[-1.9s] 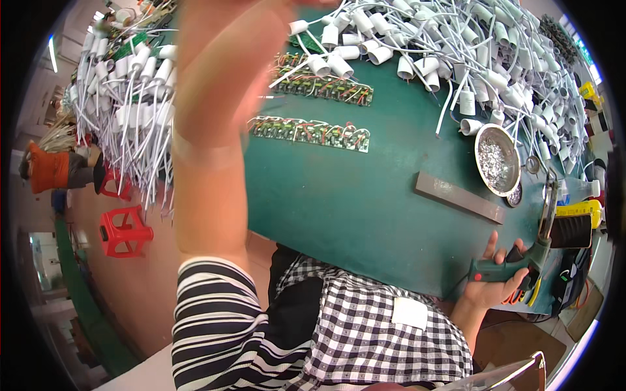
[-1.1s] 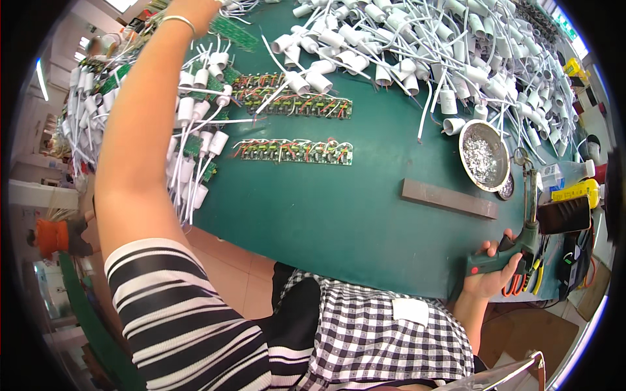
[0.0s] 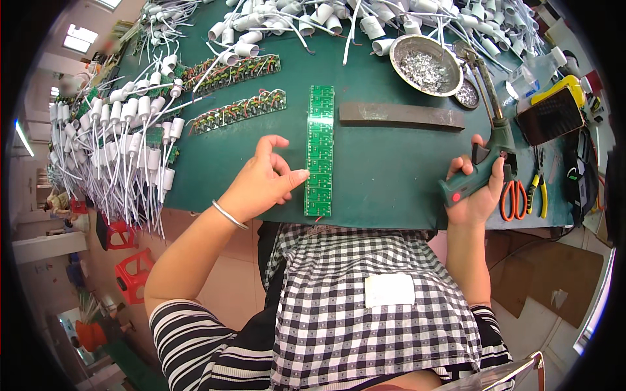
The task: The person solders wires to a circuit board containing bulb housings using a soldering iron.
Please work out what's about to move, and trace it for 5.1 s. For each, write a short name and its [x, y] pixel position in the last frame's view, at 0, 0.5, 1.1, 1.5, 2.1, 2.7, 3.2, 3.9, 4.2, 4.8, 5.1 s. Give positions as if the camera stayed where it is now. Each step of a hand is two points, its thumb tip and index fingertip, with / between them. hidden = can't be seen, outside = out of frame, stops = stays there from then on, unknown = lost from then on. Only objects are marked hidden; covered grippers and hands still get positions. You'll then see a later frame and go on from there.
green soldering gun: [501, 140] [499, 142] [496, 144] [501, 145] [505, 152] [520, 168] [524, 169] [521, 164] [511, 152] [460, 149] [445, 189]
green circuit board strip: [320, 151] [293, 149] [329, 157] [337, 156] stops
flat metal bar: [402, 115] [402, 115] [402, 115] [403, 115] [392, 128] [402, 132] stops
white bulb housing with wire: hidden hidden hidden hidden hidden hidden hidden [276, 114] [288, 127] [292, 145] [298, 141]
left hand: [304, 167]/[287, 146] [300, 146]/[293, 120] [312, 162]/[290, 136] [356, 132]/[355, 109] [354, 167]/[352, 135] [324, 100]/[337, 69] [256, 10]/[263, 5] [205, 78]/[193, 45] [288, 141]/[301, 133] [302, 156]/[301, 148] [309, 147]/[307, 145]
right hand: [503, 160]/[486, 139] [501, 164]/[483, 144] [497, 167]/[478, 146] [503, 169]/[482, 147] [506, 176]/[488, 154] [516, 193]/[502, 169] [520, 193]/[504, 170] [523, 189]/[503, 166] [519, 190]/[494, 163] [465, 181]/[452, 168] [433, 225]/[428, 204]

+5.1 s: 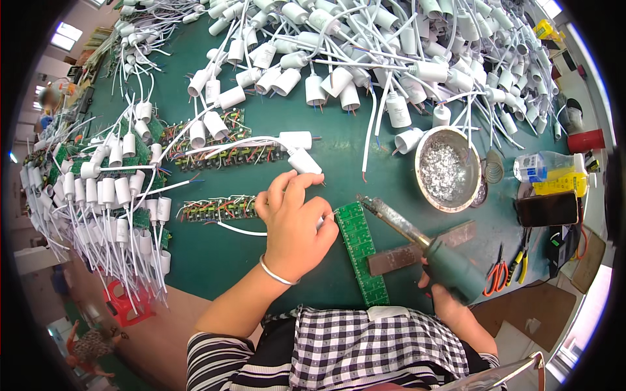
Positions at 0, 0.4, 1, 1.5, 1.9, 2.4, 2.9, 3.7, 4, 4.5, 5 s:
green soldering gun: [438, 254] [419, 265] [415, 262] [415, 264] [436, 252] [415, 258] [461, 249] [489, 248] [483, 246] [462, 251] [431, 267]
white bulb housing with wire: [295, 140] [295, 140] [295, 140] [295, 140] [295, 140] [295, 140] [295, 140] [295, 140] [297, 131] [323, 245] [323, 236]
left hand: [323, 218]/[322, 218] [325, 220]/[325, 220] [325, 222]/[325, 221] [324, 222]/[325, 220] [325, 221]/[325, 221] [325, 221]/[325, 220] [326, 219]/[324, 219] [323, 188]/[315, 184] [304, 130]/[293, 115] [334, 255]/[344, 241] [328, 230]/[326, 230]
right hand: [426, 284]/[424, 264] [417, 288]/[419, 268] [413, 285]/[413, 271] [413, 286]/[414, 270] [424, 280]/[424, 263] [413, 283]/[414, 266] [441, 278]/[439, 259] [476, 277]/[481, 249] [468, 276]/[475, 250] [452, 280]/[451, 253] [420, 296]/[421, 283]

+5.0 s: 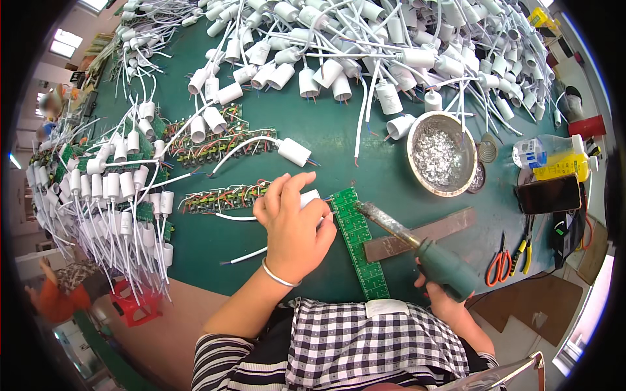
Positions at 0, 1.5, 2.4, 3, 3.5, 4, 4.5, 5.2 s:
green soldering gun: [430, 254] [433, 249] [414, 255] [414, 254] [500, 224] [504, 226] [506, 228] [495, 219]
left hand: [325, 217]/[323, 216] [325, 216]/[322, 215] [326, 219]/[324, 217] [326, 219]/[323, 217] [326, 212]/[323, 212] [184, 316]/[388, 362] outside outside
right hand: [420, 284]/[420, 271] [422, 274]/[421, 264] [411, 283]/[412, 268] [414, 280]/[417, 264] [483, 250]/[491, 228] [489, 257]/[495, 233] [491, 262]/[498, 232] [483, 254]/[485, 227]

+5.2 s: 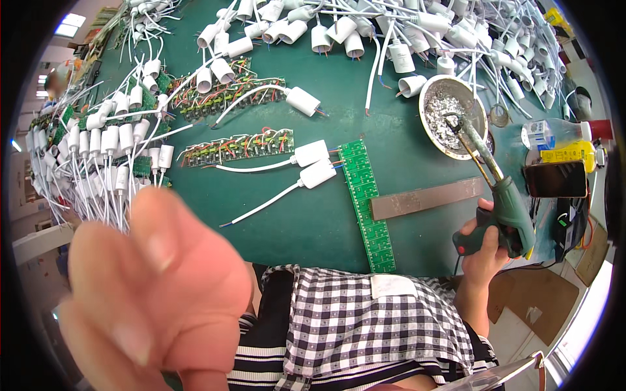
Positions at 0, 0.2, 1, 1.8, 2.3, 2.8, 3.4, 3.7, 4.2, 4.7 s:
green soldering gun: [506, 194] [507, 195] [494, 193] [487, 209] [437, 236] [423, 235] [428, 232] [526, 236] [487, 213] [437, 236]
white bulb housing with wire: [303, 102] [303, 102] [302, 214] [326, 199] [325, 185] stops
left hand: outside [314, 300]/[269, 272] [307, 228]/[311, 204] [335, 204]/[338, 185] [333, 184]/[335, 180] [338, 184]/[336, 184] [338, 184]/[337, 182] [338, 183]/[336, 183] [335, 190]/[332, 183] [338, 189]/[337, 187]
right hand: [493, 228]/[495, 202] [494, 229]/[495, 203] [483, 225]/[484, 201] [472, 240]/[476, 212] [433, 260]/[429, 243] [423, 259]/[422, 244] [420, 263]/[425, 244] [494, 254]/[505, 222] [475, 244]/[477, 216] [428, 263]/[427, 248]

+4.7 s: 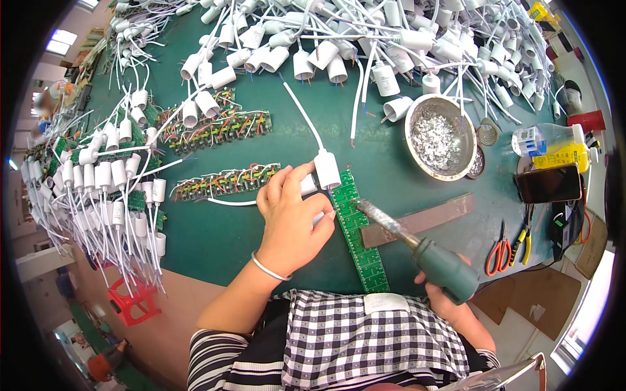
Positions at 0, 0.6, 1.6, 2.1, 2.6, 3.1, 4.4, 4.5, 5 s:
green soldering gun: [428, 254] [414, 255] [483, 224] [499, 235] [473, 223] [449, 242] [414, 252] [414, 252] [445, 243]
white bulb housing with wire: hidden hidden hidden [423, 27] [321, 235] [318, 233] [309, 225] stops
left hand: [326, 218]/[325, 216] [326, 216]/[323, 215] [320, 137]/[315, 128] [428, 48]/[424, 35] [334, 241]/[338, 237] [328, 231]/[327, 225] [324, 230]/[330, 214] stops
right hand: [421, 280]/[420, 266] [418, 277]/[415, 263] [467, 260]/[471, 229] [481, 268]/[485, 234] [466, 257]/[459, 229] [436, 273]/[437, 247] [418, 274]/[414, 262] [418, 274]/[414, 262] [428, 274]/[427, 261]

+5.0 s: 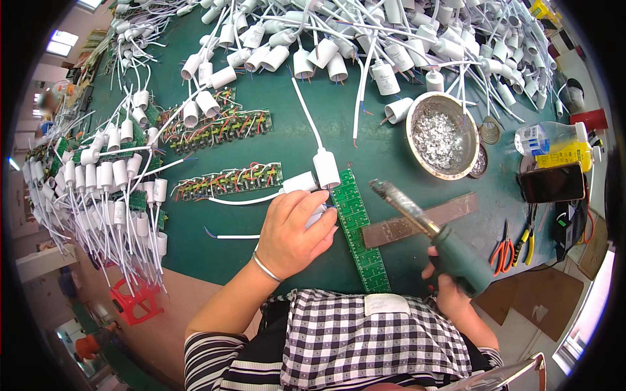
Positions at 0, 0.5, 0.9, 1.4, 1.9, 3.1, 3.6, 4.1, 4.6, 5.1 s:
green soldering gun: [447, 243] [414, 253] [434, 248] hidden hidden [457, 238] [432, 253] [424, 251] [428, 245] [447, 239]
white bulb housing with wire: [310, 224] [311, 224] hidden hidden hidden [307, 223] [322, 227] stops
left hand: [324, 231]/[331, 213] [323, 229]/[332, 213] [326, 226]/[334, 212] [343, 218]/[337, 211] [344, 210]/[337, 208] [320, 230]/[321, 225] [330, 225]/[331, 219] stops
right hand: [430, 275]/[430, 261] [419, 276]/[417, 260] [428, 275]/[430, 252] [503, 208]/[502, 193] [483, 207]/[482, 183] [446, 269]/[442, 249] [434, 275]/[428, 262] [432, 274]/[427, 261] [430, 276]/[429, 256] [441, 273]/[440, 250]

